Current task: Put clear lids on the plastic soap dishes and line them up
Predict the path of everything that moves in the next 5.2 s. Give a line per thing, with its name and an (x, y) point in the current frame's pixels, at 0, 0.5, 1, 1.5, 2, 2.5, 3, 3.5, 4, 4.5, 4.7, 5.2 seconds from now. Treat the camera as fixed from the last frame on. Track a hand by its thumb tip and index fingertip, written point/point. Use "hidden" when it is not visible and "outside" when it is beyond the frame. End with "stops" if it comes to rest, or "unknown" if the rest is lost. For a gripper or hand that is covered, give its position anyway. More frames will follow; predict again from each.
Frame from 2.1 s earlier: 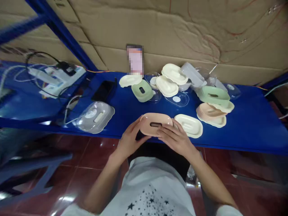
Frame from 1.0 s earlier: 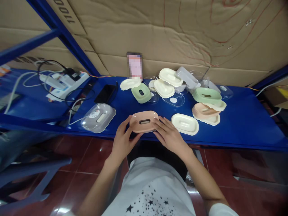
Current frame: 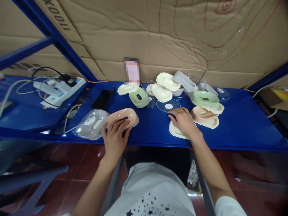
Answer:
pink slotted soap dish: (122, 120) (128, 120) (146, 126) (149, 123) (151, 121) (159, 122) (143, 120) (127, 117) (121, 121) stops
grey soap dish with cream base: hidden hidden (155, 124) (156, 123) (158, 123) (169, 121) (158, 126) (159, 126) (149, 128) (154, 131) (155, 130) (152, 129)
clear lid with sticker: (168, 106) (168, 106) (168, 106) (168, 106) (168, 106) (168, 106) (168, 106) (168, 106) (168, 106) (168, 111) (176, 112) (155, 130)
left hand: (130, 127)/(129, 121) (134, 128)/(130, 120) (146, 133)/(147, 125) (144, 127)/(150, 122) (144, 125)/(147, 116) (161, 138)/(155, 111) (150, 132)/(147, 114) (136, 122)/(127, 111) (145, 139)/(148, 129) (150, 141)/(153, 136) (150, 140)/(155, 137) (148, 139)/(140, 122)
right hand: (170, 114)/(168, 113) (168, 119)/(164, 110) (142, 135)/(161, 109) (149, 129)/(159, 111) (150, 130)/(161, 112) (165, 126)/(170, 108) (167, 123)/(167, 107) (162, 127)/(171, 112) (157, 131)/(158, 114) (180, 118)/(176, 117) (197, 115)/(190, 115) (170, 121)/(166, 117)

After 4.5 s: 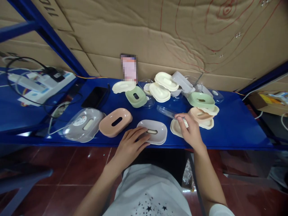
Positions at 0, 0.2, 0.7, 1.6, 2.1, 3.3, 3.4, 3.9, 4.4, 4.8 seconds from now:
pink slotted soap dish: (116, 122) (116, 122) (116, 122) (116, 122) (116, 122) (116, 122) (116, 122) (121, 122) (112, 125) (129, 130)
grey soap dish with cream base: (152, 132) (153, 132) (150, 131) (154, 126) (152, 129) (149, 132) (150, 129) (149, 123) (150, 121) (125, 118)
clear lid with sticker: (169, 113) (177, 114) (154, 133) (155, 124) (153, 126) (149, 130) (151, 127) (150, 122) (151, 120) (126, 116)
left hand: (147, 142)/(151, 137) (148, 142)/(153, 138) (145, 141)/(138, 123) (152, 137)/(149, 121) (153, 139)/(147, 118) (148, 141)/(145, 122) (142, 138)/(137, 120) (125, 134)/(127, 126) (116, 139)/(115, 131) (132, 145)/(134, 140)
right hand: (179, 119)/(175, 118) (196, 117)/(188, 116) (169, 123)/(165, 118) (164, 112)/(158, 111) (156, 124)/(152, 116) (151, 141)/(149, 127) (153, 139)/(151, 127) (152, 135)/(151, 120) (152, 132)/(157, 117) (151, 127)/(150, 112)

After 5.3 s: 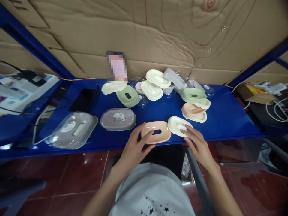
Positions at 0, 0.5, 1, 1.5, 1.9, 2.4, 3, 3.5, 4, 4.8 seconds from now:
pink slotted soap dish: (156, 132) (154, 132) (152, 132) (151, 132) (161, 120) (158, 125) (144, 135) (153, 133) (155, 133) (153, 130)
cream soap dish base: (180, 126) (155, 131) (156, 131) (171, 118) (163, 130) (158, 134) (144, 136) hidden hidden hidden
clear lid with sticker: (143, 101) (143, 101) (143, 101) (143, 101) (143, 101) (143, 101) (157, 112) (154, 130) (156, 131) (154, 128)
left hand: (151, 142)/(154, 131) (150, 143)/(147, 125) (150, 142)/(147, 124) (145, 143)/(146, 133) (156, 131)/(154, 124) (152, 138)/(155, 128) (140, 147)/(142, 137) (151, 144)/(144, 122) (152, 145)/(148, 126) (149, 140)/(152, 126)
right hand: (186, 139)/(181, 131) (162, 143)/(155, 138) (163, 142)/(156, 138) (177, 129)/(174, 124) (169, 135)/(175, 118) (170, 134)/(164, 125) (158, 120)/(158, 110) (156, 143)/(150, 132) (160, 143)/(157, 133) (165, 141)/(161, 129)

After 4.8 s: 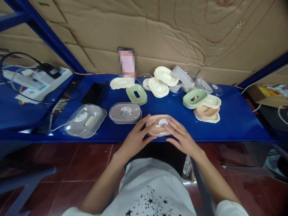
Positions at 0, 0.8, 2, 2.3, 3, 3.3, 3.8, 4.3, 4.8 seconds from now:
pink slotted soap dish: (159, 125) (154, 108) stops
clear lid with sticker: (161, 124) (155, 106) stops
green slotted soap dish: (194, 98) (179, 129) (158, 129) (164, 127) (161, 128) (162, 128) (161, 128) (162, 130) (166, 126)
cream soap dish base: (212, 101) (212, 101) (201, 101) (201, 102) (162, 134) (164, 127) (163, 126) (163, 129) (166, 124)
clear lid with sticker: hidden hidden hidden hidden (191, 76) (191, 76) (191, 76) (198, 87) (203, 101)
left hand: (154, 135)/(158, 122) (168, 141)/(170, 131) (147, 139)/(149, 133) (154, 139)/(155, 132) (153, 140)/(152, 132) (154, 141)/(154, 133) (153, 140)/(154, 133) (154, 139)/(154, 132) (159, 135)/(159, 129)
right hand: (170, 137)/(167, 124) (184, 131)/(180, 126) (203, 111)/(204, 104) (203, 118)/(202, 113) (172, 143)/(173, 131) (172, 142)/(168, 132) (171, 143)/(168, 132) (197, 90)/(197, 89) (197, 101)/(197, 102)

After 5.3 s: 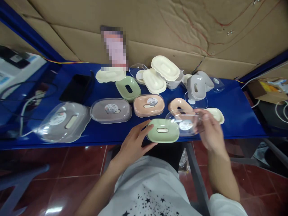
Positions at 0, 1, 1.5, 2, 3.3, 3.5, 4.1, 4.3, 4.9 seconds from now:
green slotted soap dish: (162, 130) (160, 133) (161, 132) (163, 126) (181, 108) stops
pink slotted soap dish: (180, 108) (180, 108) (180, 108) (193, 122) (150, 126) (150, 124) (150, 125) (150, 125) (142, 132)
clear lid with sticker: (184, 123) (161, 131) (162, 129) (163, 124) (182, 105) stops
cream soap dish base: (154, 81) (154, 81) (154, 81) (154, 81) (154, 81) (154, 81) (154, 81) (150, 79) (171, 110)
left hand: (154, 141)/(153, 125) (155, 141)/(152, 122) (153, 140)/(155, 124) (157, 136)/(155, 124) (144, 136)/(148, 132) (145, 136)/(148, 132) (146, 137)/(149, 132) (145, 137)/(149, 132) (131, 145)/(136, 141)
right hand: (204, 113)/(194, 111) (163, 143)/(159, 127) (169, 141)/(170, 122) (196, 136)/(196, 127) (216, 82)/(211, 77) (218, 84)/(211, 78) (153, 86)/(144, 85) (161, 88)/(154, 86) (185, 126)/(182, 122)

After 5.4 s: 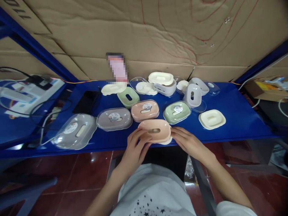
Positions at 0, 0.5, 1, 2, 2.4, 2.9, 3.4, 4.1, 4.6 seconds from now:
pink slotted soap dish: (154, 130) (161, 128) (163, 129) (152, 133) (150, 132) (153, 133) (155, 132) (150, 135) (151, 134)
cream soap dish base: (212, 119) (212, 119) (212, 119) (182, 128) (191, 127) stops
cream soap dish base: (164, 140) (166, 139) (165, 139) (152, 133) (150, 132) (152, 132) (155, 132) hidden hidden
clear lid with sticker: (198, 106) (198, 106) (198, 106) (198, 106) (197, 105) (201, 107) (155, 125) (142, 134) (144, 135)
left hand: (146, 143)/(151, 138) (153, 139)/(158, 135) (158, 142)/(161, 135) (145, 144)/(146, 141) (145, 142)/(145, 141) (147, 143)/(147, 133) (150, 144)/(149, 127) stops
right hand: (175, 139)/(165, 136) (171, 145)/(168, 132) (172, 142)/(171, 133) (195, 136)/(191, 127) (201, 111)/(201, 111) (225, 108)/(216, 105) (166, 130)/(167, 115) (160, 138)/(154, 124) (158, 145)/(152, 127)

